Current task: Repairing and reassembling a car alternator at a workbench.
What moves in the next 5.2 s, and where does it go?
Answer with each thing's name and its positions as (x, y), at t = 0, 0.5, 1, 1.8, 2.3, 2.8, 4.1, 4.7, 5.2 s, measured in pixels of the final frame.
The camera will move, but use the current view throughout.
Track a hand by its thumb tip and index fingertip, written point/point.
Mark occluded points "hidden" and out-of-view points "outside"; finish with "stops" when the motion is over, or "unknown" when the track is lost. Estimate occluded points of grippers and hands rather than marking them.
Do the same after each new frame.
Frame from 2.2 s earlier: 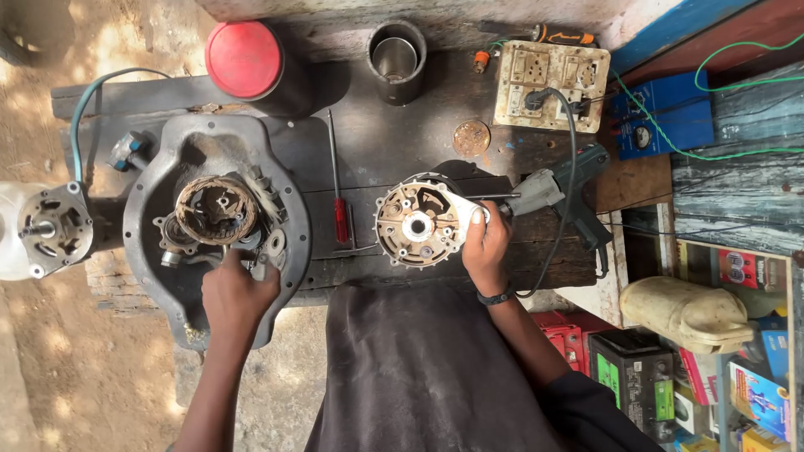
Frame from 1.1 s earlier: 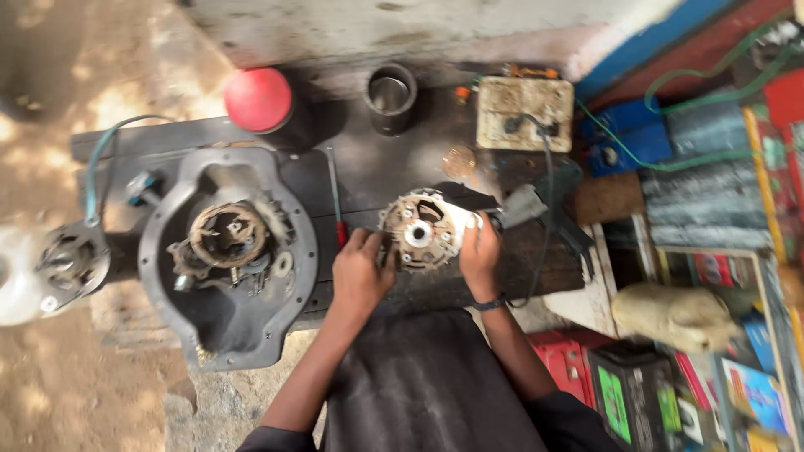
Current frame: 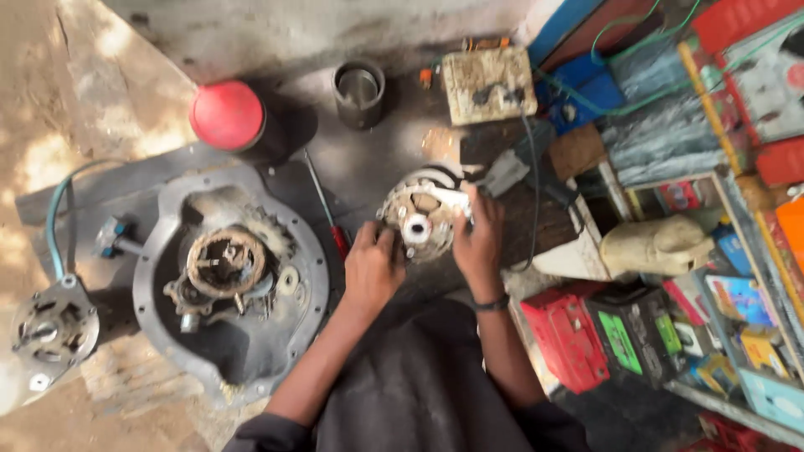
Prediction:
round silver alternator housing: (422, 220) (424, 207) (424, 209) (423, 213) (419, 216) (424, 211) (439, 205) stops
left hand: (397, 244)/(394, 228) (405, 236)/(396, 220) (408, 234)/(393, 222) (397, 237)/(381, 221) (393, 240)/(375, 221) (439, 258)/(372, 200) (438, 244)/(396, 190) stops
right hand: (462, 211)/(469, 183) (466, 187)/(467, 168) (464, 185)/(463, 170) (462, 196)/(462, 174) (459, 234)/(465, 210) (463, 217)/(469, 192) (459, 229)/(462, 217) (455, 232)/(457, 225) (456, 230)/(460, 225)

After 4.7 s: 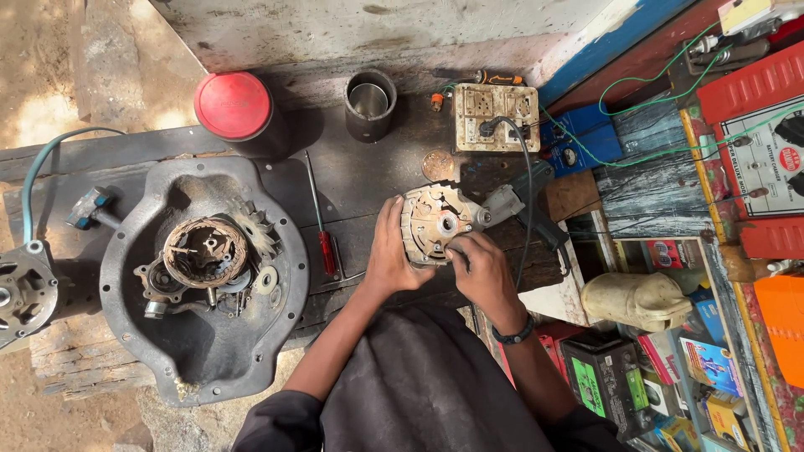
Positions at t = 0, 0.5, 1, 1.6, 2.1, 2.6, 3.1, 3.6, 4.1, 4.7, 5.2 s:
right hand: (449, 253)/(452, 245) (450, 251)/(455, 246) (449, 250)/(455, 244) (451, 251)/(454, 243) (450, 251)/(456, 247) (448, 253)/(462, 242) (455, 250)/(474, 237) (457, 251)/(464, 245) (453, 249)/(461, 244) stops

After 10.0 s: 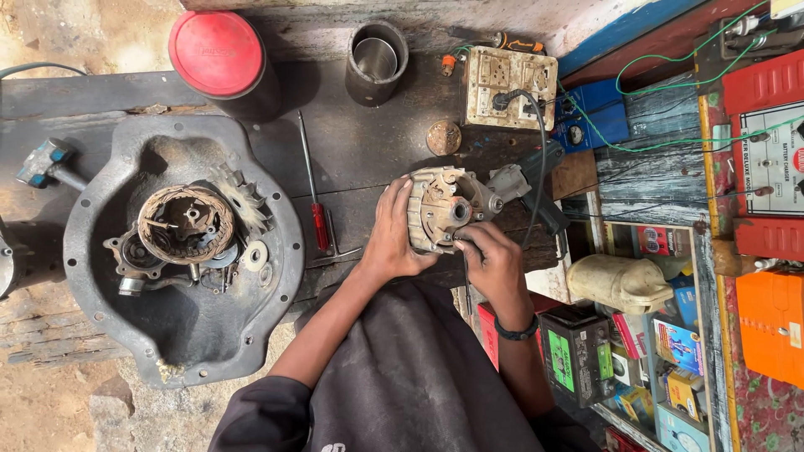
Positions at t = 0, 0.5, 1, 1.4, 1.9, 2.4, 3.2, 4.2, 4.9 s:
right hand: (459, 240)/(461, 229) (460, 242)/(463, 230) (472, 247)/(474, 237) (464, 244)/(469, 235) (499, 238)/(496, 232) (460, 246)/(463, 229) (454, 246)/(462, 227) (497, 251)/(488, 262) (459, 240)/(462, 233)

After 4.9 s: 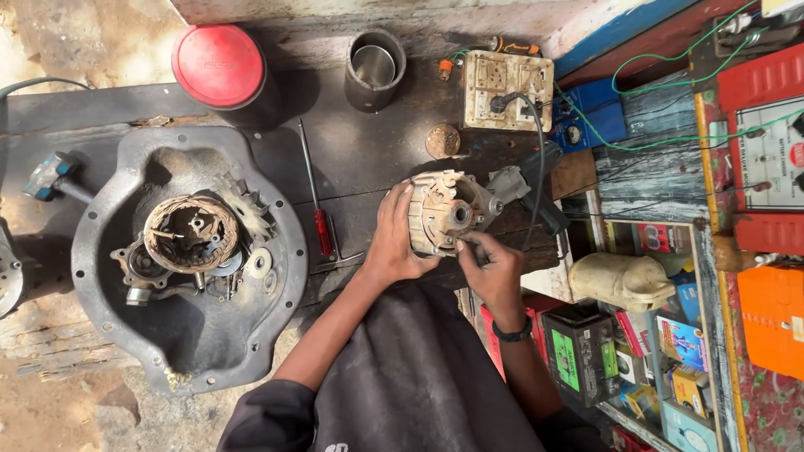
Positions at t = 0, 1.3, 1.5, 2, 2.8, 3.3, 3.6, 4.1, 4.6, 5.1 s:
right hand: (461, 242)/(465, 234) (443, 212)/(436, 196) (439, 202)/(449, 190) (443, 211)/(438, 198) (440, 201)/(452, 195) (447, 216)/(441, 207) (446, 223)/(435, 213) (436, 246)/(423, 228) (441, 234)/(433, 216) (466, 200)/(471, 186)

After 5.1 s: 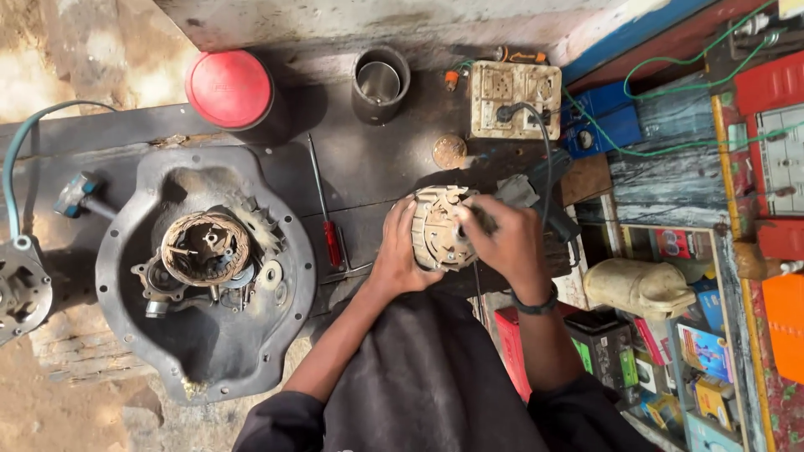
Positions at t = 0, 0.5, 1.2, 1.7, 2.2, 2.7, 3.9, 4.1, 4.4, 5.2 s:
right hand: (463, 210)/(468, 197) (448, 232)/(451, 218) (442, 219)/(451, 215) (440, 221)/(451, 208) (443, 221)/(453, 208) (451, 229)/(445, 220) (457, 221)/(457, 228) (441, 221)/(448, 211) stops

